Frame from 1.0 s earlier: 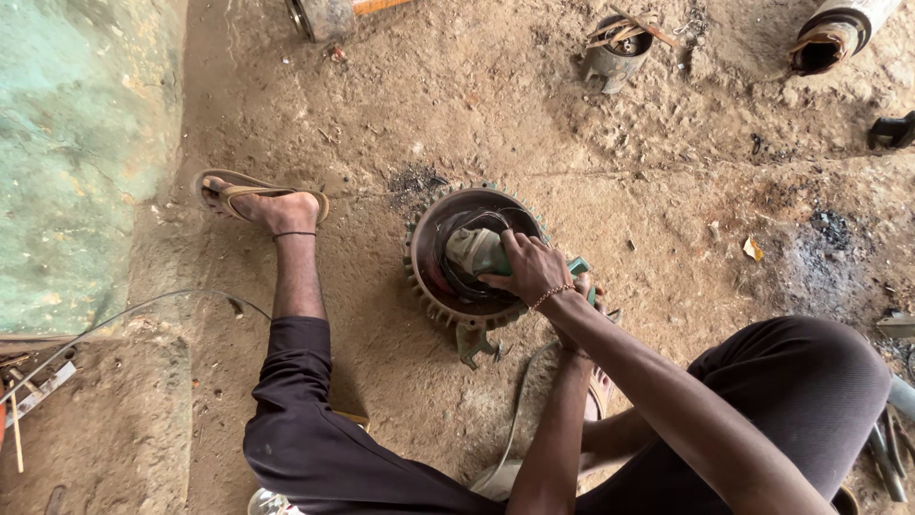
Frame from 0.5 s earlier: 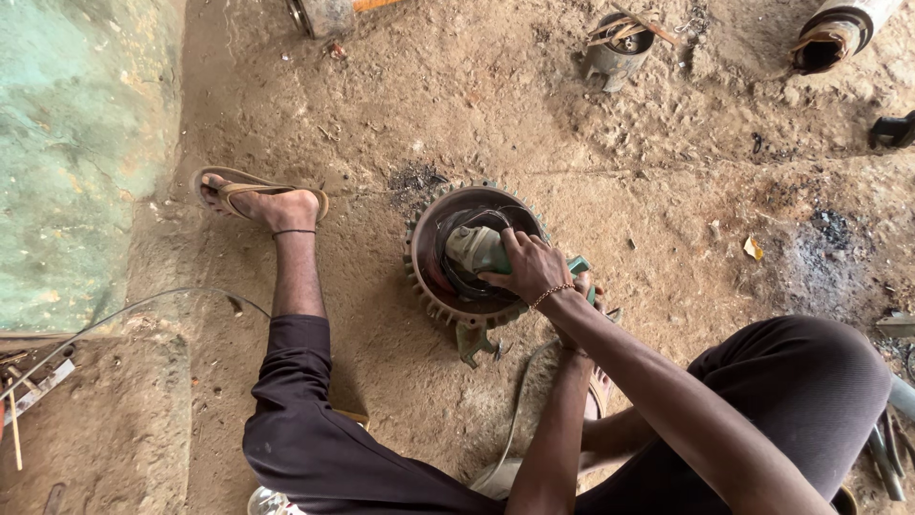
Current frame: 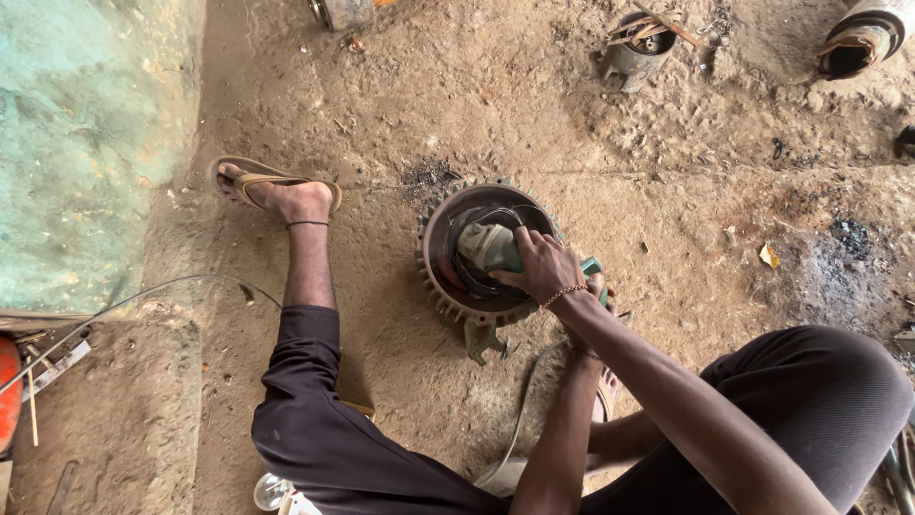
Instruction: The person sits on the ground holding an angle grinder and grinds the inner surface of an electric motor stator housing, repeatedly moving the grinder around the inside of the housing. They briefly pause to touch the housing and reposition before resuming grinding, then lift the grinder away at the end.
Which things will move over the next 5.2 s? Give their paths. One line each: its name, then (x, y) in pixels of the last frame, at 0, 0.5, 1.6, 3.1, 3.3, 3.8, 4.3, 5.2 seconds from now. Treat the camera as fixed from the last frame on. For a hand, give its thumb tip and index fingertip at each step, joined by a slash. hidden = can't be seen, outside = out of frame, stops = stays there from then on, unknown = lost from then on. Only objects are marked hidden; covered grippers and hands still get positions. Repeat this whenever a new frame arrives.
green angle grinder: (523, 259) (522, 261) (521, 263) (626, 194) (670, 133) (706, 84) (681, 83) (683, 72)
left hand: (592, 281)/(589, 275) (593, 282)/(588, 274) (600, 288)/(590, 279) (713, 274)/(657, 232) (743, 244)/(689, 217) (715, 219)/(660, 169) (698, 214)/(647, 164) (700, 208)/(639, 150)
right hand: (491, 277)/(520, 238) (487, 278)/(517, 233) (484, 279)/(517, 238) (599, 191)/(640, 181) (650, 129)/(672, 126) (774, 44)/(689, 56) (739, 58)/(654, 67) (729, 59)/(668, 49)

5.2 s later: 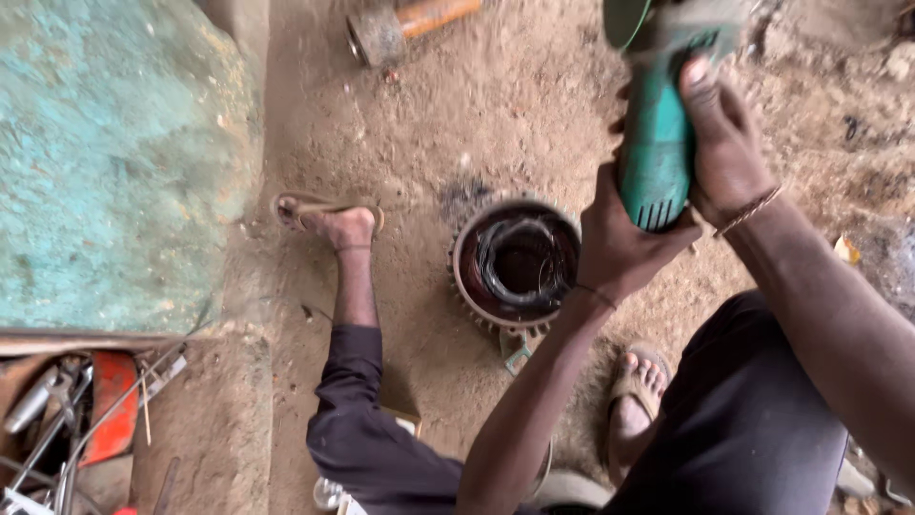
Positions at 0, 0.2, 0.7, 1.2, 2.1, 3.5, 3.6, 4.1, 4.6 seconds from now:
green angle grinder: (665, 89) (667, 81) (673, 81) (662, 82) (668, 86) (666, 88) (657, 95) (653, 104) (621, 87)
left hand: (700, 218)/(636, 165) (694, 212)/(636, 164) (690, 210)/(635, 168) (708, 203)/(638, 157) (704, 207)/(639, 162) (700, 208)/(644, 164) (692, 213)/(639, 172) (690, 217)/(638, 183) (680, 221)/(628, 169)
right hand: (697, 78)/(650, 68) (727, 42)/(641, 62) (719, 39)/(643, 55) (713, 49)/(643, 67) (715, 43)/(640, 72) (692, 75)/(645, 71) (686, 74)/(637, 76) (692, 73)/(630, 90) (635, 95)/(623, 78)

